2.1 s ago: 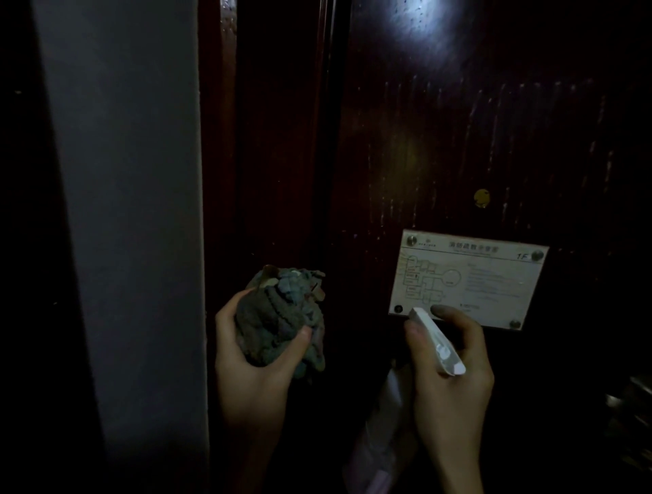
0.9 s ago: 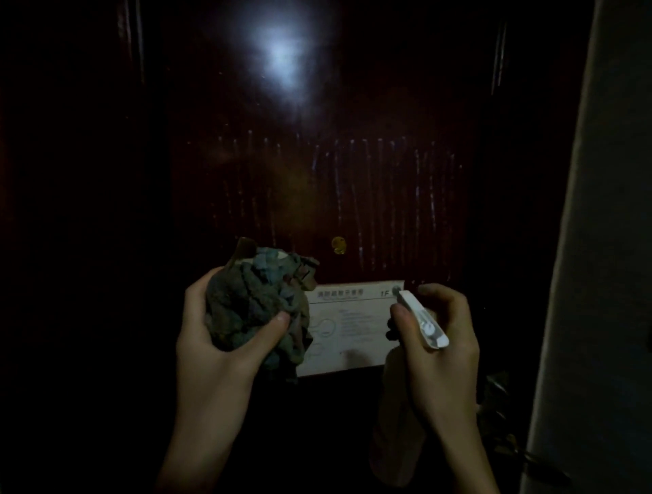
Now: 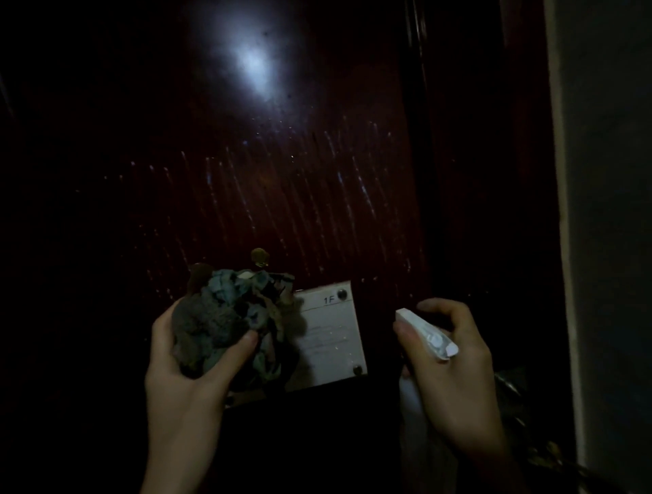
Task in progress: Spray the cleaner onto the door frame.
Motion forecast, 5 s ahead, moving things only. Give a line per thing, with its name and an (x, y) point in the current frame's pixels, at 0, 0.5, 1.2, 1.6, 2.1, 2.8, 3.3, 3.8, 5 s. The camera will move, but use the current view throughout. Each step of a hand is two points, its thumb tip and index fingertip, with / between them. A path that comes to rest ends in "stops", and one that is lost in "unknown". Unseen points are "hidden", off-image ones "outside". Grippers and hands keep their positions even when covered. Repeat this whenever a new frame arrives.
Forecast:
green cleaning rag: (232, 324) (281, 345) (310, 354) (306, 353) (300, 340) (295, 322) (254, 224) (256, 226) (225, 215)
spray bottle with white nozzle: (418, 407) (458, 439) (495, 477) (503, 475) (507, 444) (480, 423) (444, 298) (441, 297) (405, 273)
left hand: (254, 330)/(204, 289) (299, 355)/(254, 313) (326, 364)/(284, 320) (323, 362)/(280, 317) (322, 348)/(278, 312) (312, 324)/(268, 281) (279, 234)/(230, 190) (278, 242)/(238, 195) (245, 227)/(202, 184)
right hand: (398, 323)/(415, 305) (438, 359)/(460, 333) (474, 384)/(495, 359) (488, 388)/(513, 354) (488, 379)/(507, 355) (462, 320)/(475, 296) (432, 201)/(451, 179) (419, 218)/(435, 189) (393, 188)/(413, 160)

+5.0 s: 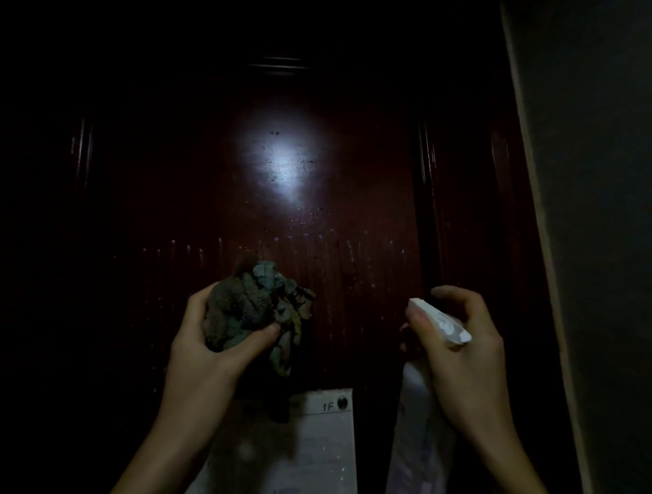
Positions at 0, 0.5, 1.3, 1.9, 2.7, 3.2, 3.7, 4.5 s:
green cleaning rag: (259, 314) (263, 300) (268, 282) (198, 287) (125, 275) (66, 285) (29, 300) (17, 319)
spray bottle with white nozzle: (420, 399) (443, 392) (459, 366) (422, 367) (363, 360) (320, 360) (284, 387) (262, 419)
left hand: (275, 329)/(245, 282) (280, 319)/(249, 273) (284, 296)/(251, 254) (215, 299)/(177, 254) (135, 284)/(107, 243) (77, 293)/(58, 252) (40, 309)/(24, 263) (28, 325)/(12, 282)
right hand: (411, 311)/(431, 290) (429, 301)/(449, 275) (449, 262)/(461, 251) (411, 248)/(420, 243) (361, 244)/(372, 239) (317, 237)/(336, 224) (285, 257)/(302, 251) (259, 286)/(275, 277)

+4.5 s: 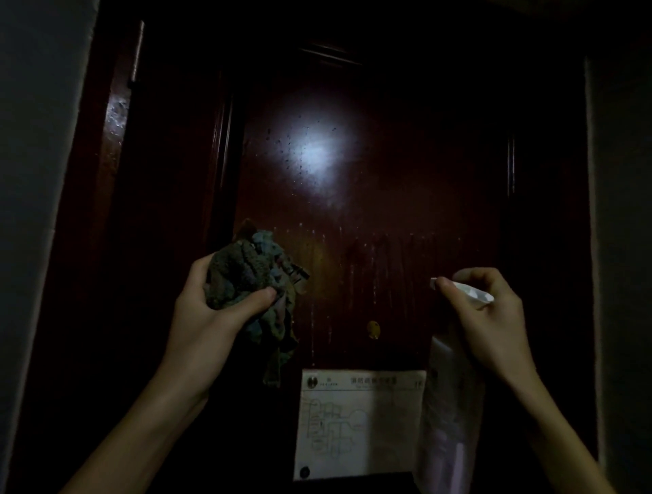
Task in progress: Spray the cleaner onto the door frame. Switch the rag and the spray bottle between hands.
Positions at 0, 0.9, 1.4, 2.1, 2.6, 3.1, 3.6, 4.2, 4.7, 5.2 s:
green cleaning rag: (255, 283) (362, 374) (401, 350) (364, 299) (269, 294) (235, 310) (343, 453) outside outside outside
spray bottle with white nozzle: (451, 385) outside (517, 463) (469, 347) (381, 336) (347, 332) (337, 354) (342, 401) (333, 415) (341, 447)
left hand: (272, 290)/(242, 250) (379, 380)/(347, 336) (419, 354)/(385, 311) (378, 304)/(353, 269) (284, 302)/(259, 266) (256, 316)/(232, 275) (346, 490)/(349, 400) outside/(387, 476) outside/(376, 440) outside/(380, 464)
right hand: (442, 279)/(452, 274) (450, 417)/(458, 402) (513, 347)/(523, 333) (459, 251)/(469, 247) (380, 242)/(390, 237) (339, 234)/(353, 227) (297, 336)/(311, 336) (316, 404)/(322, 370) (339, 382)/(334, 347) outside/(384, 451)

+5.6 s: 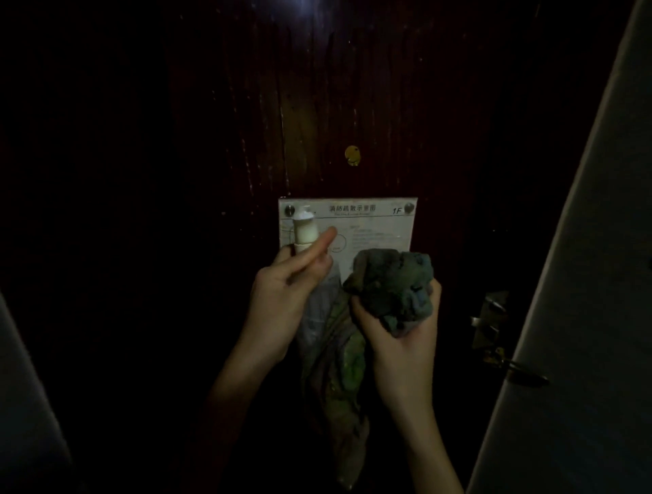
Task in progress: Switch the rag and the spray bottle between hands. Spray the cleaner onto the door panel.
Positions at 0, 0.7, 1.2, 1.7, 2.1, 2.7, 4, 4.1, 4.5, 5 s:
green cleaning rag: (382, 306) (360, 374) (359, 349) (381, 301) (390, 308) (390, 308) (361, 283) (357, 241) (361, 122) (423, 66)
spray bottle with white nozzle: (318, 300) (318, 289) (292, 295) (220, 317) (225, 322) (227, 333) (177, 321) (170, 288) (155, 200) (183, 153)
left hand: (330, 252)/(337, 231) (301, 227)/(315, 213) (295, 228)/(295, 215) (238, 231)/(231, 216) (225, 244)/(229, 266) (230, 244)/(232, 268) (184, 244)/(186, 259) (174, 213)/(168, 204) (164, 119)/(162, 125) (183, 26)/(180, 65)
right hand: (356, 303)/(393, 268) (370, 332)/(342, 337) (337, 335)/(349, 325) (350, 291)/(392, 265) (358, 300)/(395, 276) (362, 297)/(393, 273) (330, 278)/(366, 248) (324, 237)/(358, 213) (332, 116)/(360, 88) (392, 52)/(427, 13)

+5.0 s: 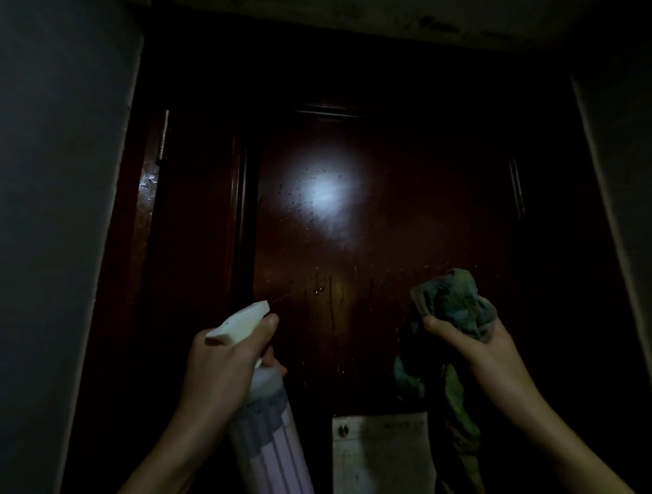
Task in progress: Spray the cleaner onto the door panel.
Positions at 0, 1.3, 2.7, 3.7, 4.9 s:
green cleaning rag: (451, 331) (617, 345) outside outside (564, 463)
spray bottle with white nozzle: (263, 405) (438, 370) outside outside outside
left hand: (278, 317)/(269, 332) (444, 297)/(440, 308) (491, 408)/(475, 406) outside (408, 423)/(413, 430)
right hand: (425, 320)/(445, 296) (593, 334)/(600, 314) (646, 390)/(639, 373) outside/(641, 458) (543, 457)/(546, 427)

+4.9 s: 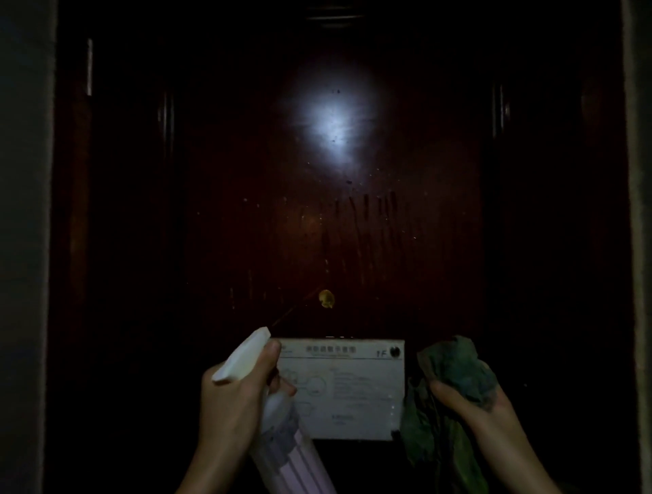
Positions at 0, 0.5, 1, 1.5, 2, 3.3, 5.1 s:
green cleaning rag: (448, 392) (419, 386) (418, 389) (396, 391) (401, 399) (328, 401) outside
spray bottle with white nozzle: (278, 426) (250, 425) (232, 440) (205, 453) (201, 456) (137, 461) outside
left hand: (278, 342)/(278, 348) (257, 344)/(259, 351) (238, 348)/(244, 371) (212, 364)/(207, 354) (201, 365)/(199, 359) (167, 375)/(166, 386) (130, 438)/(122, 455)
right hand: (426, 385)/(443, 358) (397, 373)/(413, 352) (397, 369)/(409, 345) (377, 374)/(391, 350) (380, 381)/(393, 356) (312, 387)/(327, 364) outside/(280, 479)

